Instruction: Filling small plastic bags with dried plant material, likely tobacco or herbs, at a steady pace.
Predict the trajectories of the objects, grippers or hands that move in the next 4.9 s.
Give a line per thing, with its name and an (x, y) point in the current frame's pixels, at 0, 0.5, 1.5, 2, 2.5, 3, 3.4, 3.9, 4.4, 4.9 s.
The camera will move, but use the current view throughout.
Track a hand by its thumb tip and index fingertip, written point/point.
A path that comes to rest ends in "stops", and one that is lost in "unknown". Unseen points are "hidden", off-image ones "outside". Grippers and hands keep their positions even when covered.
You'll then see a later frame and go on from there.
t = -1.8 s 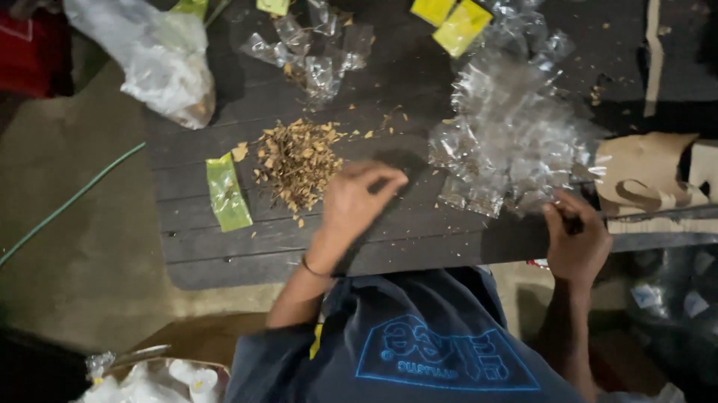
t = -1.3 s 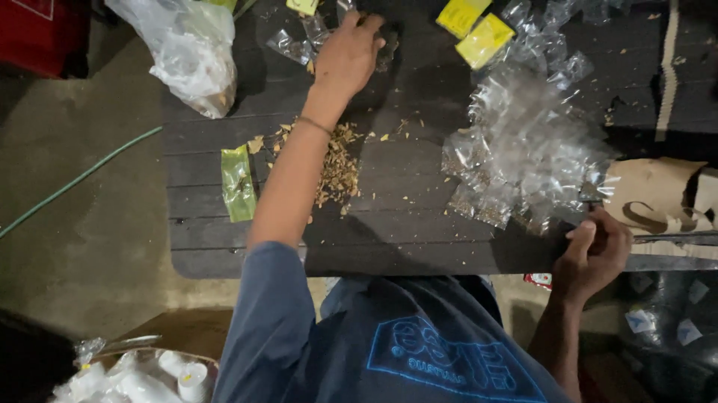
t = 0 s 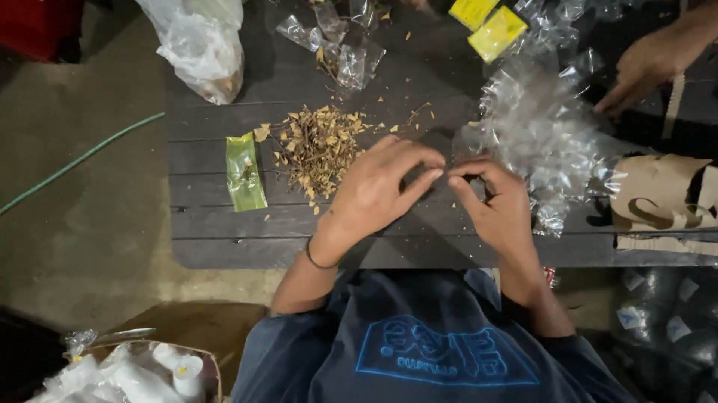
small clear plastic bag of dried herbs: (444, 179) (435, 190) (416, 191) (415, 193) (416, 203) (417, 182) (406, 175) stops
left hand: (442, 173)/(443, 152) (430, 187)/(430, 179) (411, 194)/(414, 181) (411, 192)/(414, 186) (413, 202)/(413, 198) (415, 181)/(415, 178) (406, 175)/(407, 173) stops
right hand: (452, 178)/(454, 169) (447, 187)/(450, 179) (426, 189)/(426, 180) (424, 188)/(417, 186) (425, 198)/(420, 199) (429, 176)/(423, 176) (416, 174)/(413, 172) stops

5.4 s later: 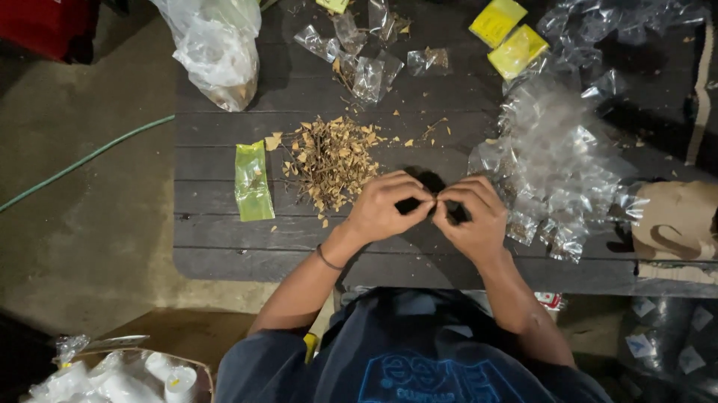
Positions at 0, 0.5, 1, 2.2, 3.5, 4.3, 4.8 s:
small clear plastic bag of dried herbs: (435, 200) (431, 203) (437, 208) (523, 224) hidden hidden hidden
small clear plastic bag of dried herbs: (429, 62) (429, 62) (429, 62) (429, 62) (425, 75) (452, 196) (452, 197)
left hand: (433, 201)/(433, 201) (422, 199)/(422, 193) (425, 205)/(430, 196) (444, 216)/(449, 213) (417, 86)/(412, 86) (437, 177)/(445, 180) (451, 187)/(455, 185)
right hand: (442, 192)/(438, 194) (486, 184)/(482, 184) (471, 195)/(481, 185) (531, 230)/(549, 225) (619, 259)/(625, 253) (460, 182)/(459, 177) (459, 187)/(465, 186)

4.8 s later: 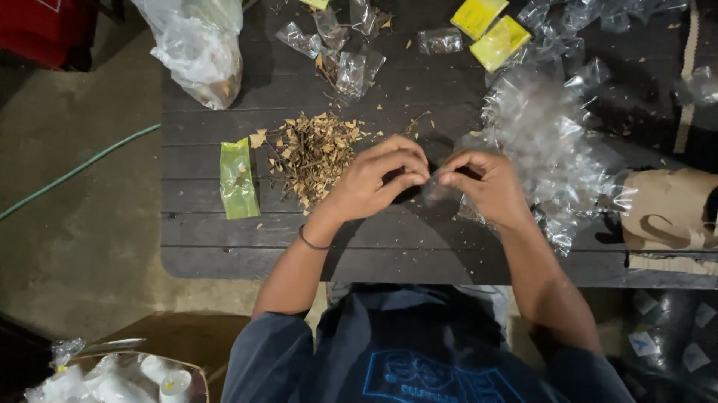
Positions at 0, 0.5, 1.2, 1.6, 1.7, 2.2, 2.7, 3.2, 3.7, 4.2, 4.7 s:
small clear plastic bag of dried herbs: (433, 187) (437, 176) (436, 175) (428, 183) (430, 191) (432, 174) (434, 176) (422, 166) (426, 165) (428, 168) (423, 170)
left hand: (425, 174)/(429, 173) (429, 182)/(430, 162) (425, 172)/(427, 170) (424, 187)/(419, 182) (424, 192)/(419, 188) (423, 177)/(423, 168) (426, 182)/(424, 151) (423, 175)/(423, 148) (422, 175)/(430, 143) (424, 184)/(436, 143) (423, 184)/(435, 142)
right hand: (439, 177)/(445, 176) (441, 176)/(448, 171) (442, 168)/(442, 166) (430, 186)/(440, 178) (427, 192)/(438, 185) (431, 184)/(442, 177) (434, 180)/(445, 173) (431, 172)/(437, 169) (430, 165)/(437, 164) (431, 164)/(440, 168) (427, 169)/(442, 172)

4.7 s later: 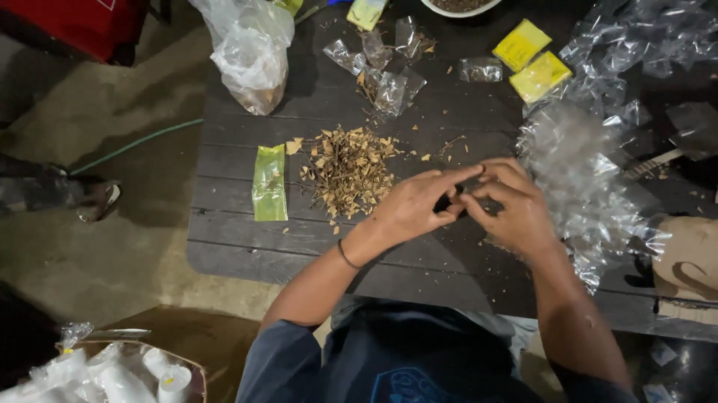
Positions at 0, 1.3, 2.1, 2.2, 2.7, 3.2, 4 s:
small clear plastic bag of dried herbs: (461, 195) (460, 199) (459, 208) (459, 208) (458, 213) (464, 189) (463, 179)
left hand: (455, 208)/(474, 168) (460, 214)/(474, 176) (454, 206)/(453, 209) (453, 206)/(453, 210) (456, 212)/(454, 214) (457, 189)/(457, 175) (456, 183)/(466, 166)
right hand: (462, 194)/(476, 197) (468, 208)/(461, 203) (467, 218)/(464, 209) (468, 216)/(464, 210) (466, 211)/(460, 209) (471, 190)/(473, 178) (468, 185)/(471, 172)

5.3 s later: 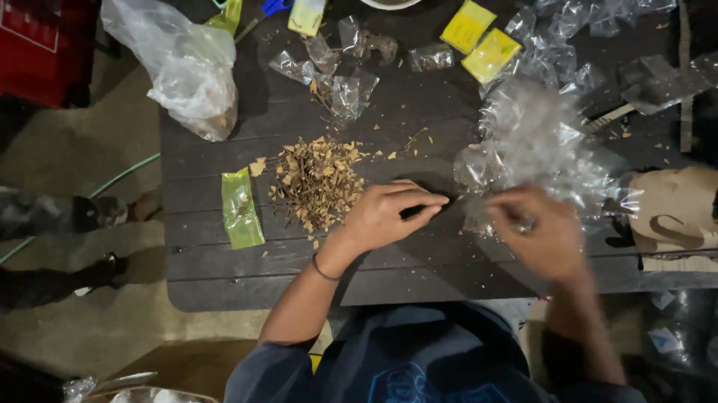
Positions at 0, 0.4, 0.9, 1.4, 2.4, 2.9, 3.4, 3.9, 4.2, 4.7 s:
small clear plastic bag of dried herbs: (431, 58) (431, 58) (431, 58) (428, 61) (424, 186) (419, 184) (422, 176) (415, 173) (417, 175) (421, 178)
left hand: (435, 210)/(446, 200) (431, 203)/(443, 193) (423, 195)/(437, 184) (420, 188)/(431, 179) (416, 193)/(420, 179) (418, 190)/(415, 153) (409, 183)/(412, 157) (408, 173)/(411, 169) (414, 177)/(411, 165) (411, 173)/(415, 170)
right hand: (496, 212)/(493, 200) (658, 120)/(650, 122) (615, 88)/(604, 90) (429, 77)/(417, 35) (425, 206)/(412, 181) (432, 172)/(422, 165) (432, 166)/(424, 160) (435, 171)/(428, 163) (427, 182)/(430, 172) (429, 179)/(429, 175)

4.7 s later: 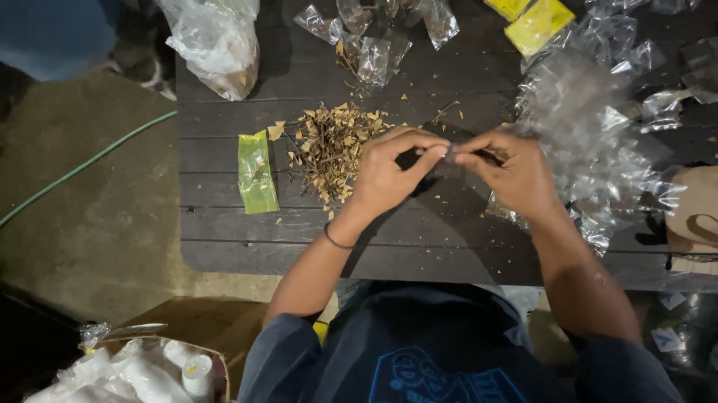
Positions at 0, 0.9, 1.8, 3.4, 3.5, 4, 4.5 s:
small clear plastic bag of dried herbs: (440, 23) (440, 23) (440, 23) (440, 23) (440, 23) (425, 11) (408, 91)
left hand: (442, 147)/(447, 143) (448, 153)/(444, 133) (444, 155)/(447, 132) (413, 116)/(414, 97) (410, 113)/(411, 95) (402, 119)/(405, 99) (404, 117)/(389, 82)
right hand: (458, 155)/(459, 151) (468, 153)/(473, 147) (455, 151)/(456, 146) (676, 104)/(669, 102) (621, 84)/(616, 86) (449, 10)/outside (434, 100)/(431, 92)

